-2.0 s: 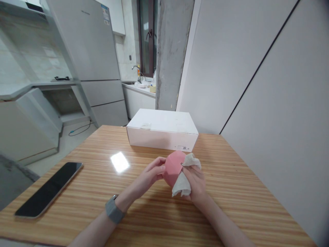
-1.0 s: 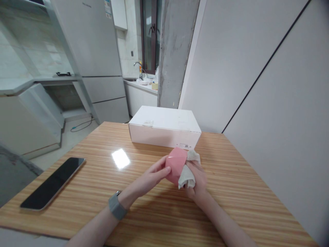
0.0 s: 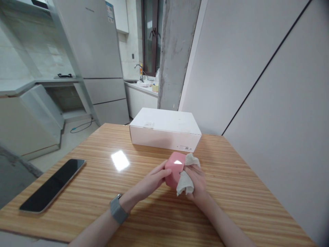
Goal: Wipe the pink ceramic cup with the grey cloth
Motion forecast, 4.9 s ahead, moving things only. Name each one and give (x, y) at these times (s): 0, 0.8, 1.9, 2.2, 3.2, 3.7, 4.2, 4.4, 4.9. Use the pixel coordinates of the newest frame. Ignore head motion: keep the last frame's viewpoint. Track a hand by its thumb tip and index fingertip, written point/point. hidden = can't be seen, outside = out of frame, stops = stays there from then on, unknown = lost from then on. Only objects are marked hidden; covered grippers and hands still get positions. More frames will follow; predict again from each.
pink ceramic cup: (175, 169) (174, 170) (176, 169) (170, 171) (168, 174) (165, 172) (173, 176) (169, 168) (176, 173)
grey cloth: (187, 176) (188, 176) (189, 175) (181, 182) (179, 187) (182, 171) (186, 158) (187, 159) (190, 159)
left hand: (172, 169)/(178, 162) (172, 166)/(180, 163) (172, 168)/(180, 163) (165, 160)/(172, 164) (169, 162)/(173, 164) (162, 154)/(174, 156) (162, 156)/(174, 162) (160, 153)/(171, 157) (163, 156)/(178, 165)
right hand: (185, 190)/(179, 169) (186, 190)/(180, 168) (186, 188)/(181, 167) (177, 193)/(172, 177) (177, 191)/(169, 179) (182, 185)/(179, 161) (188, 156)/(179, 157) (187, 158)/(181, 155) (191, 155)/(187, 153)

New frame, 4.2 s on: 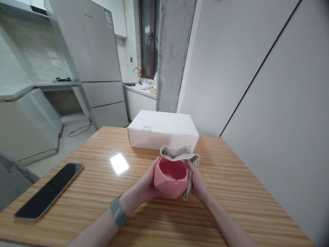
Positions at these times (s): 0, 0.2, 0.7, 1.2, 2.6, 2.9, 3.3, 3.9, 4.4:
pink ceramic cup: (171, 178) (167, 170) (174, 175) (173, 173) (173, 172) (172, 175) (172, 172) (174, 173) (169, 166)
right hand: (185, 158)/(176, 159) (185, 160)/(179, 157) (188, 156)/(184, 154) (188, 156)/(182, 153) (187, 161)/(183, 158) (186, 157)/(181, 155) (186, 157)/(181, 154) (187, 156)/(183, 153) (184, 160)/(180, 157)

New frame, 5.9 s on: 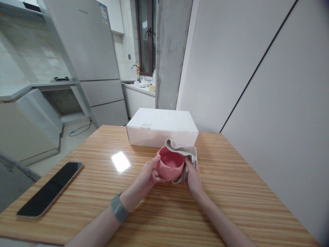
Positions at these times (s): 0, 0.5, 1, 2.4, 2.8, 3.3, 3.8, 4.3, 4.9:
pink ceramic cup: (171, 164) (173, 169) (171, 165) (173, 167) (170, 170) (174, 165) (166, 161) (169, 165) (164, 158)
grey cloth: (186, 154) (187, 155) (187, 154) (191, 156) (186, 156) (191, 151) (180, 156) (183, 156) (179, 161)
left hand: (161, 157)/(167, 157) (161, 156)/(169, 156) (161, 159)/(169, 156) (171, 175)/(161, 149) (170, 183)/(165, 151) (167, 164)/(168, 158) (163, 159)/(168, 159) (175, 179)/(162, 151) (169, 169)/(154, 147)
right hand: (185, 155)/(181, 152) (188, 156)/(183, 154) (185, 157)/(182, 152) (190, 157)/(186, 151) (189, 153)/(182, 150) (187, 159)/(183, 154) (180, 162)/(172, 157) (183, 155)/(170, 156) (180, 159)/(170, 158)

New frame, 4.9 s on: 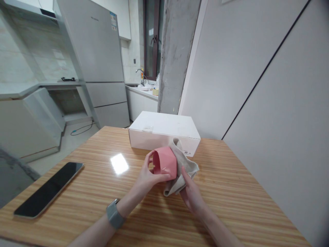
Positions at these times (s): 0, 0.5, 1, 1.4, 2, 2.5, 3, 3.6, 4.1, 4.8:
pink ceramic cup: (165, 163) (169, 167) (175, 180) (173, 175) (209, 182) (223, 177) (223, 177) (219, 177) stops
grey cloth: (181, 168) (186, 164) (194, 163) (234, 227) (244, 239) (249, 238) stops
left hand: (170, 175)/(156, 152) (173, 184)/(161, 149) (177, 200)/(170, 157) (177, 188)/(167, 153) (217, 199)/(203, 158) (238, 191)/(220, 158) (236, 202)/(224, 164) (156, 214)/(157, 222) (156, 216)/(157, 225) (156, 216)/(157, 225)
right hand: (181, 166)/(171, 164) (186, 160)/(176, 157) (201, 160)/(195, 156) (236, 198)/(225, 204) (251, 221)/(245, 199) (259, 223)/(253, 203) (257, 211)/(255, 198) (172, 217)/(171, 229) (171, 222)/(171, 231) (172, 223)/(171, 232)

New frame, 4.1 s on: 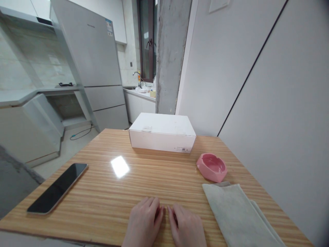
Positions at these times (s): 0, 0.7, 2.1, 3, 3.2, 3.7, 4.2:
left hand: (158, 206)/(159, 214) (157, 206)/(158, 214) (157, 205)/(159, 214) (157, 206)/(158, 214) (163, 200)/(162, 211) (226, 187)/(204, 150) (213, 172)/(204, 154)

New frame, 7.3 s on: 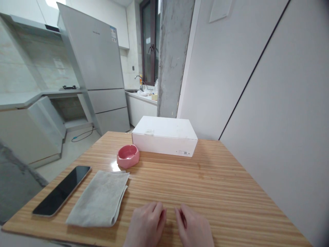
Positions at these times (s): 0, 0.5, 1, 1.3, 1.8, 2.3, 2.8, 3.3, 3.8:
pink ceramic cup: (128, 156) (128, 156) (128, 156) (128, 156) (128, 156) (128, 156) (128, 156) (130, 156) (170, 162)
left hand: (160, 208)/(161, 218) (161, 209)/(163, 217) (161, 209)/(163, 217) (161, 208)/(163, 217) (162, 210)/(163, 218) (162, 210)/(164, 218) (148, 163)/(144, 157) (138, 156)/(127, 145) (176, 167)/(171, 150)

